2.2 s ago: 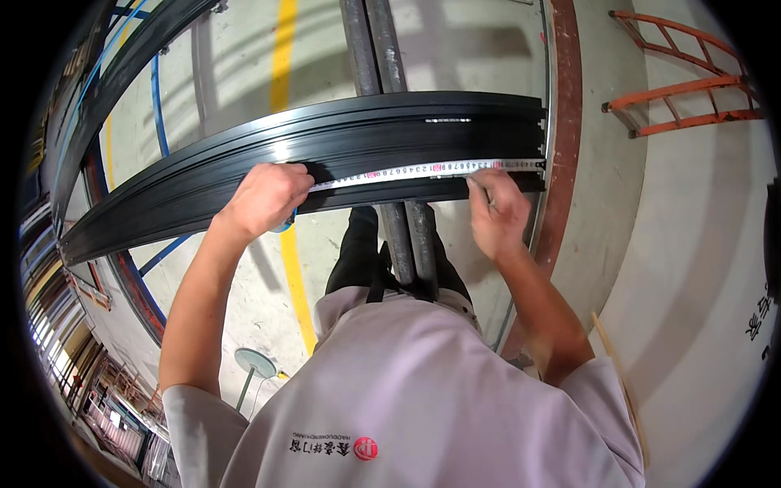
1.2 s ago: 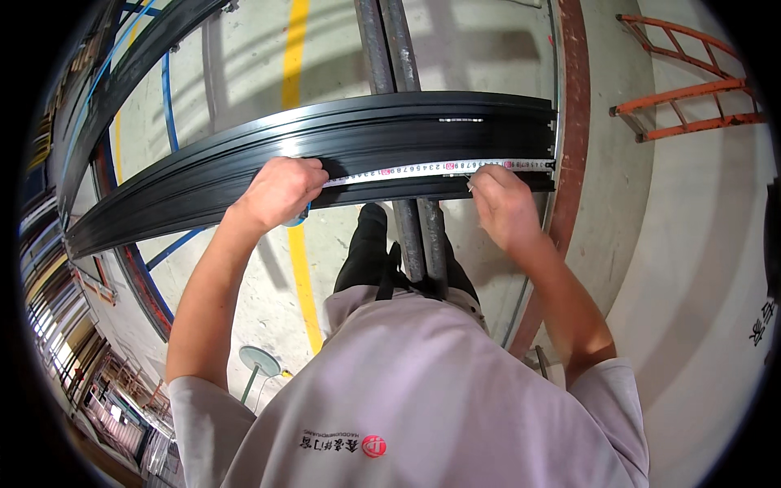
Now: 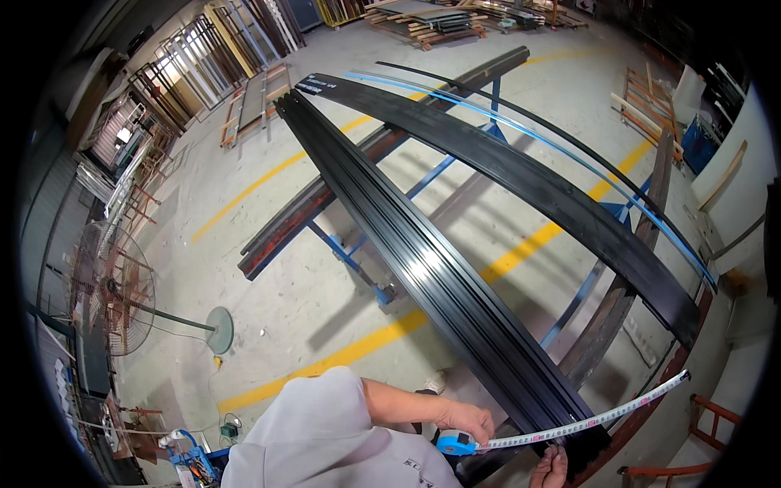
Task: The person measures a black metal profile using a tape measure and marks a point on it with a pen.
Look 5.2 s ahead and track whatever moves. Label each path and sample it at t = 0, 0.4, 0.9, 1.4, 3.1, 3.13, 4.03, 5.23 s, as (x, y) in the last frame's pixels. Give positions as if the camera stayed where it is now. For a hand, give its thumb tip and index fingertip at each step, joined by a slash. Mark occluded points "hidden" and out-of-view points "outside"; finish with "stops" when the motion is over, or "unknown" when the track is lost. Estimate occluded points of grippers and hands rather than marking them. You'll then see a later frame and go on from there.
blue tape measure: (456, 443) (419, 451) (391, 474) (381, 476) (332, 462) (332, 463) (335, 466) (332, 477)
left hand: (483, 448)/(481, 452) (445, 454)/(445, 456) (414, 471)/(419, 470) (403, 472)/(410, 472) (344, 451)/(354, 451) (343, 452)/(354, 451) (349, 458)/(358, 457) (343, 468)/(346, 468)
right hand: (559, 457)/(556, 450) (568, 445)/(561, 441) (560, 431)/(558, 428) (565, 424)/(562, 423) (563, 426)/(560, 423) (563, 426)/(560, 423) (559, 422)/(556, 424) (558, 432)/(553, 437)

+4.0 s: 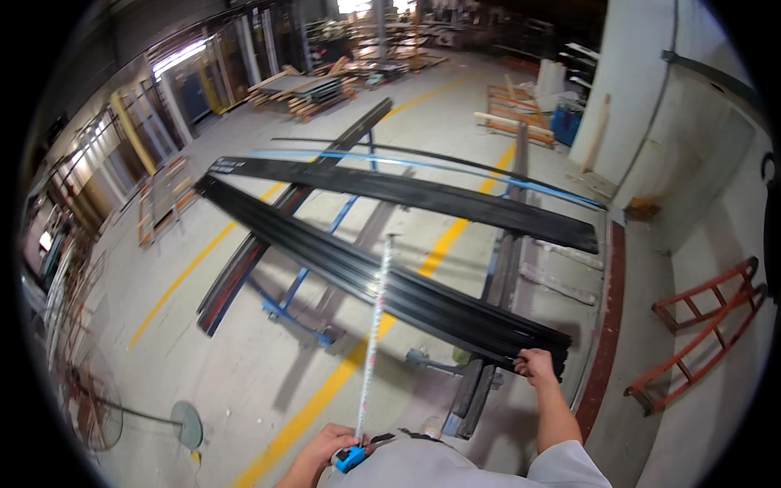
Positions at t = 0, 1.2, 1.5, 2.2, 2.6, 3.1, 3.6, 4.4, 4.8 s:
blue tape measure: (349, 459) (351, 458) (357, 457) (367, 461) (366, 454) (333, 466) (333, 462) (349, 455) (347, 461)
left hand: (358, 442)/(365, 443) (356, 443)/(360, 447) (362, 443)/(366, 446) (373, 443)/(382, 444) (368, 443)/(376, 441) (333, 446)/(342, 444) (331, 446)/(340, 445) (352, 436)/(361, 437) (352, 442)/(360, 442)
right hand: (523, 353)/(521, 357) (525, 357)/(524, 363) (522, 362)/(528, 365) (530, 361)/(535, 364) (541, 356)/(547, 356) (537, 353)/(542, 354) (543, 356)/(549, 362) (529, 365)/(532, 366) (525, 369)/(531, 370)

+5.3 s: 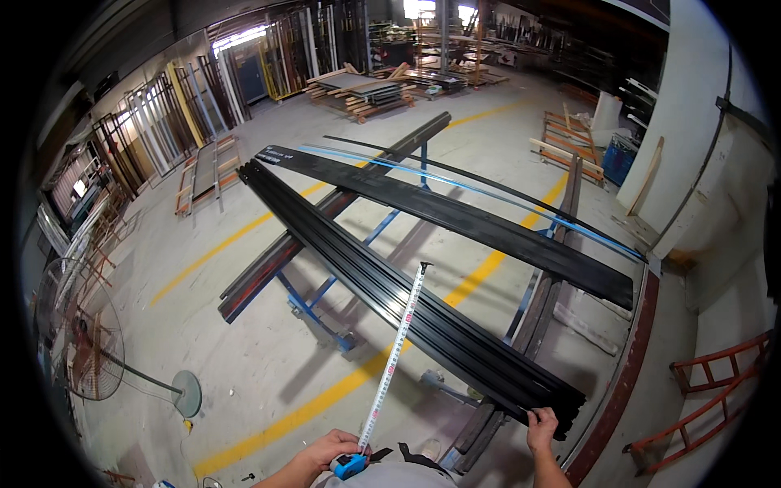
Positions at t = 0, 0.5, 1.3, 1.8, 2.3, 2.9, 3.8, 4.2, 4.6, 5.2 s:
blue tape measure: (350, 466) (361, 462) (287, 433) (211, 364) (194, 283) (234, 245) (280, 193) stops
left hand: (360, 450)/(367, 451) (375, 447)/(380, 449) (293, 414)/(301, 415) (208, 347)/(213, 347) (189, 275)/(193, 276) (224, 229)/(227, 234) (252, 175)/(253, 180) (255, 178)/(258, 183) (253, 178)/(254, 182) (252, 177)/(251, 180)
right hand: (531, 413)/(534, 411) (545, 405)/(542, 407) (343, 419)/(349, 403) (223, 348)/(225, 344) (190, 286)/(198, 281) (237, 247)/(242, 251) (278, 192)/(280, 196) (280, 194)/(283, 199) stops

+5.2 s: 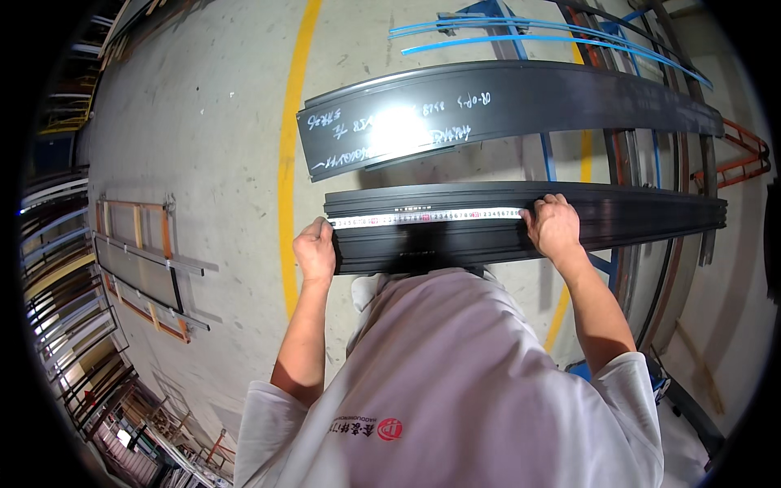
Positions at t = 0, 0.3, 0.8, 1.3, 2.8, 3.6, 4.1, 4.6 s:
blue tape measure: (533, 215) (533, 216) (558, 219) (583, 221) (588, 213) stops
left hand: (325, 224)/(325, 229) (324, 221)/(323, 219) (324, 222)/(322, 215) (392, 239)/(395, 219) (392, 230)/(396, 211) (397, 231)/(398, 213) stops
right hand: (525, 212)/(538, 214) (523, 213)/(537, 214) (548, 214)/(561, 210) (569, 232)/(583, 206) (581, 220)/(590, 199) (584, 208)/(601, 195) (596, 202)/(598, 192) (464, 220)/(469, 216)

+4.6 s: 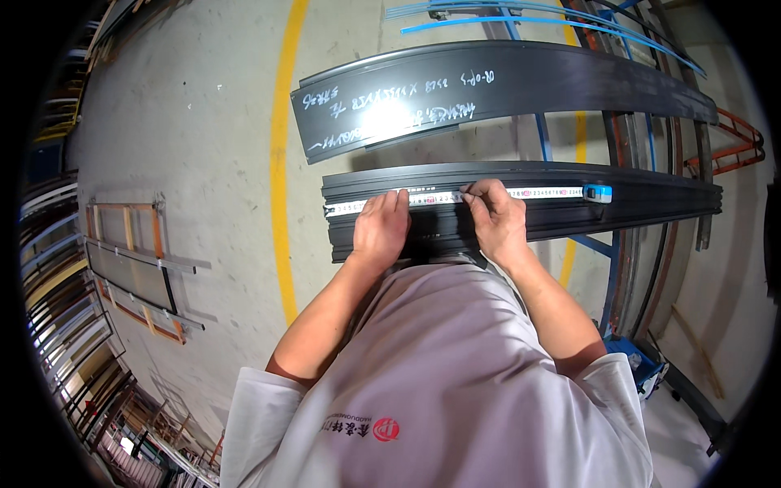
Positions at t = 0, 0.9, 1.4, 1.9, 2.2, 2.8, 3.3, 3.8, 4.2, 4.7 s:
small marking pen: (467, 193) (447, 193) (437, 195) (436, 194) (429, 197) (423, 201) (419, 201) (419, 203) hidden hidden
right hand: (469, 199)/(475, 195) (452, 197)/(452, 193) (439, 198)/(437, 192) (439, 197)/(437, 195) (434, 201)/(432, 196) (433, 205)/(427, 190) (435, 198)/(428, 196) (429, 199)/(422, 199) (420, 196)/(413, 197) (415, 198)/(414, 203)

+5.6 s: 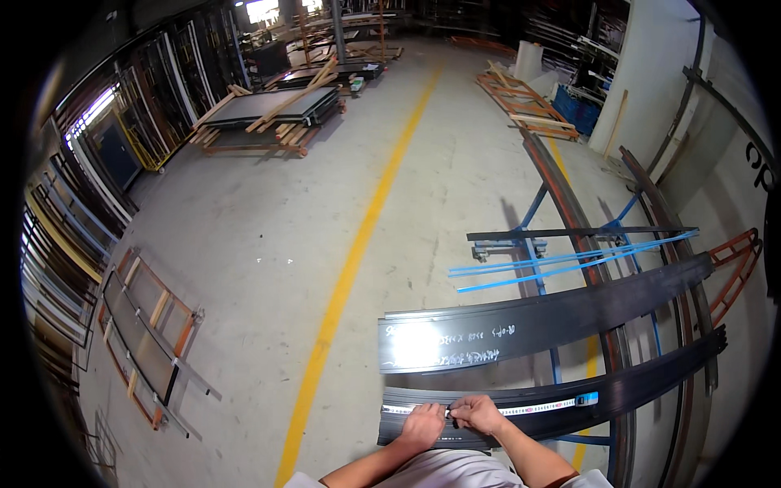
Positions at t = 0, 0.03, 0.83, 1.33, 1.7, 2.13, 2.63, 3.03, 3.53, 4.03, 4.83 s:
right hand: (453, 411)/(451, 412) (453, 410)/(451, 412) (455, 410)/(451, 413) (454, 408)/(452, 414) (453, 408)/(456, 414) (461, 407)/(455, 412) (470, 405)/(462, 409) (460, 406)/(454, 409) (457, 406)/(450, 410) (452, 407)/(448, 412) (450, 414)/(443, 413)

